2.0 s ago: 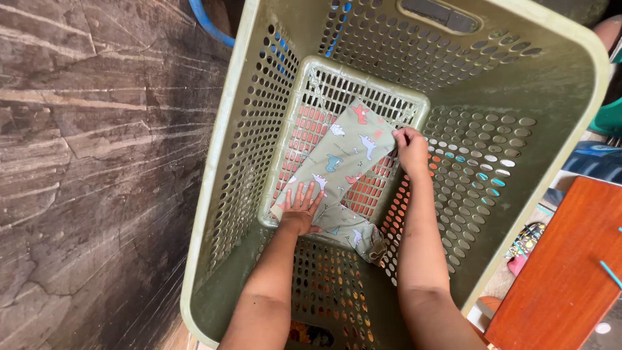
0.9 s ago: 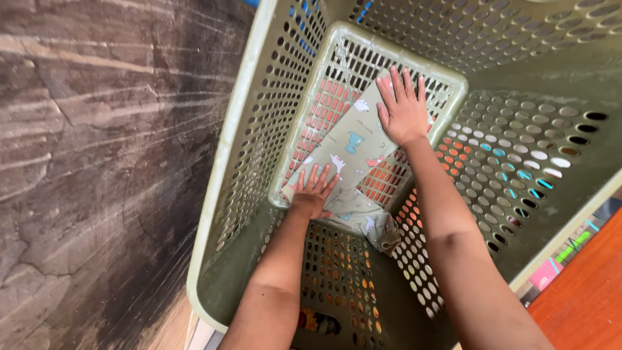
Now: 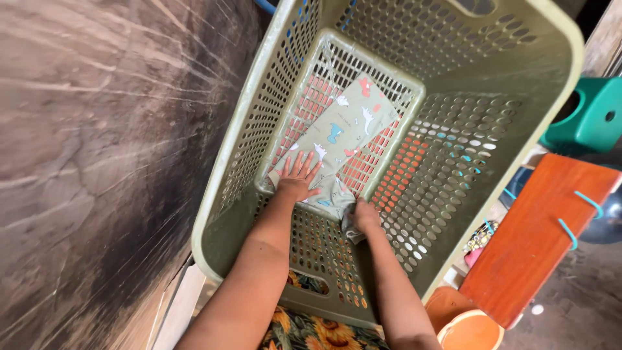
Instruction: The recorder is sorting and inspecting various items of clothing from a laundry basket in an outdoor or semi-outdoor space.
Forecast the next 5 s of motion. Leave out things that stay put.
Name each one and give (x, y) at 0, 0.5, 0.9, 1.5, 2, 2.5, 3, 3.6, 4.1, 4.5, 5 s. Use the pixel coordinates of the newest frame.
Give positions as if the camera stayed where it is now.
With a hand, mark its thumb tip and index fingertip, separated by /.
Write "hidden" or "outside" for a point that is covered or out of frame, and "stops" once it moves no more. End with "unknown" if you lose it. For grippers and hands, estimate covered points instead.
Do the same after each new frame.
light green dinosaur-print garment: (333, 151) (322, 153) (325, 139) (328, 132) (329, 133) (338, 143) (322, 172) (329, 173) (333, 176) (335, 200) (372, 212)
left hand: (320, 193)/(321, 161) (306, 172)/(306, 182) (305, 170)/(296, 170) (296, 176)/(286, 171) (296, 176)/(266, 155) (300, 185)/(279, 163) (314, 195)/(311, 210) (307, 204)/(338, 185) (312, 202)/(328, 186) (329, 194)/(334, 189) (350, 216)/(366, 201)
right hand: (345, 216)/(359, 200) (350, 186)/(344, 187) (360, 138)/(362, 131) (305, 174)/(301, 148) (314, 157)/(320, 128) (295, 206)/(309, 166) (310, 219)/(305, 199) (337, 173)/(336, 178) (317, 212)/(330, 183) (346, 206)/(344, 187) (400, 224)/(403, 197)

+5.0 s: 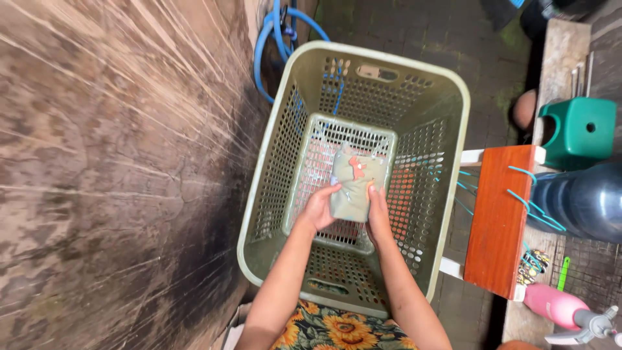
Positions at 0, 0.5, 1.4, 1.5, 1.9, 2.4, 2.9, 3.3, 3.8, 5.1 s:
light green dinosaur-print garment: (355, 185) (351, 190) (360, 219) (361, 220) (369, 234) (370, 264) (352, 233) (335, 207) (345, 200) (395, 205)
left hand: (339, 186)/(351, 180) (339, 182)/(347, 181) (357, 205)/(346, 180) (358, 210)/(360, 191) (363, 202)/(366, 196) (377, 241)/(366, 218) (340, 192)/(328, 189) (304, 175)/(313, 179) (317, 175)/(333, 177) (377, 214)/(381, 198)
right hand: (373, 186)/(376, 174) (361, 192)/(363, 182) (372, 207)/(367, 186) (371, 209)/(367, 188) (369, 223)/(379, 192) (360, 262)/(369, 216) (356, 224)/(367, 200) (385, 199)/(365, 185) (409, 198)/(367, 184) (425, 189)/(418, 177)

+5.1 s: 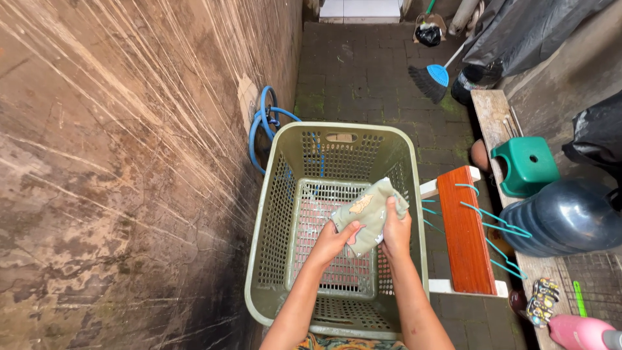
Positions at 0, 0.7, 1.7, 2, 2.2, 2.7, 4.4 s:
light green dinosaur-print garment: (369, 214) (348, 229) (349, 188) stops
left hand: (357, 223)/(359, 213) (322, 268)/(313, 260) (277, 267)/(277, 267) (278, 268)/(278, 268) (291, 278)/(287, 292) (302, 305)/(294, 314) (337, 297)/(335, 294)
right hand: (389, 199)/(383, 193) (350, 223)/(341, 223) (350, 190)/(346, 200) (360, 205)/(359, 207) (384, 218)/(384, 215) (405, 252)/(419, 229) (405, 321)/(402, 311)

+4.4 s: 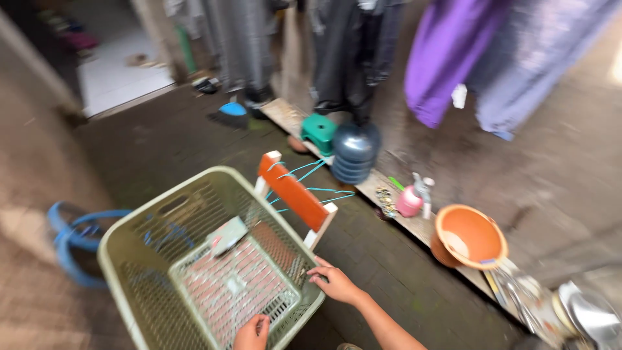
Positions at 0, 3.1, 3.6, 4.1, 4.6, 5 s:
dark green garment: hidden hidden (363, 249) (274, 302) (245, 285) (202, 314)
thin silver wire hanger: hidden hidden (344, 216) (267, 281) (269, 227) (331, 131)
left hand: (269, 316)/(268, 316) (339, 258)/(308, 248) (308, 258)/(296, 248) (240, 294)/(239, 288) (195, 331)/(201, 305) (188, 330)/(188, 312)

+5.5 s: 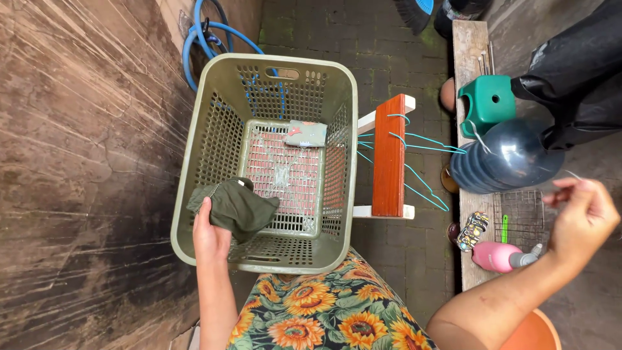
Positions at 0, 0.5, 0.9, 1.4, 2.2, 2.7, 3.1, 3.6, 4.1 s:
dark green garment: (236, 207) (246, 219) (249, 217) (255, 211) (266, 202) (269, 220) (244, 188) (278, 185) (252, 183)
thin silver wire hanger: (498, 160) (459, 149) (442, 147) (428, 145) (417, 171) stops
left hand: (205, 199)/(217, 191) (214, 213)/(223, 206) (221, 218)/(229, 211) (228, 208)/(236, 202) (227, 193)/(247, 186) (260, 187)/(269, 191) (260, 184)/(251, 173) (263, 180)/(263, 173) (227, 178)/(221, 168)
right hand: (588, 186)/(564, 194) (541, 155)/(529, 170) (502, 146)/(504, 165) (480, 154)/(478, 162) (468, 130)/(466, 130) (269, 191)/(263, 188) (261, 185)/(259, 181) (293, 165)/(293, 159) (290, 177)/(284, 165)

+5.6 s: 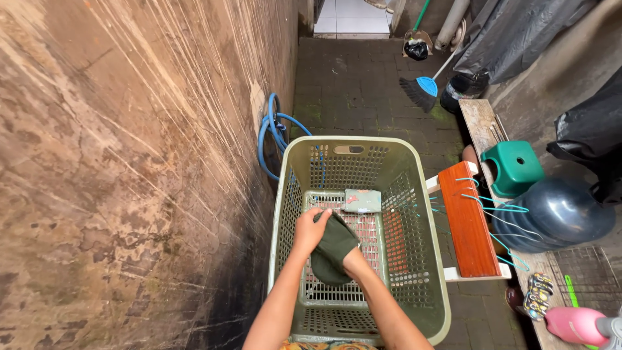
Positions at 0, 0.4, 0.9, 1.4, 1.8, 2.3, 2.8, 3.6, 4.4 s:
dark green garment: (333, 248) (357, 230) (350, 236) (362, 237) (329, 237) (344, 251) (357, 257) (334, 229) (343, 230)
left hand: (329, 210)/(324, 213) (346, 233)/(334, 236) (316, 235)/(321, 232) (304, 227)/(313, 230) (311, 217)/(325, 222) (359, 248)/(366, 253) (376, 277)/(384, 281) (303, 224)/(311, 217) (334, 242)/(336, 230)
right hand: (328, 237)/(323, 228) (353, 218)/(350, 215) (361, 223)/(348, 221) (431, 225)/(424, 218) (401, 230)/(397, 222) (345, 248)/(341, 248) (358, 242)/(349, 236) (393, 228)/(396, 221) (369, 236)/(361, 214)

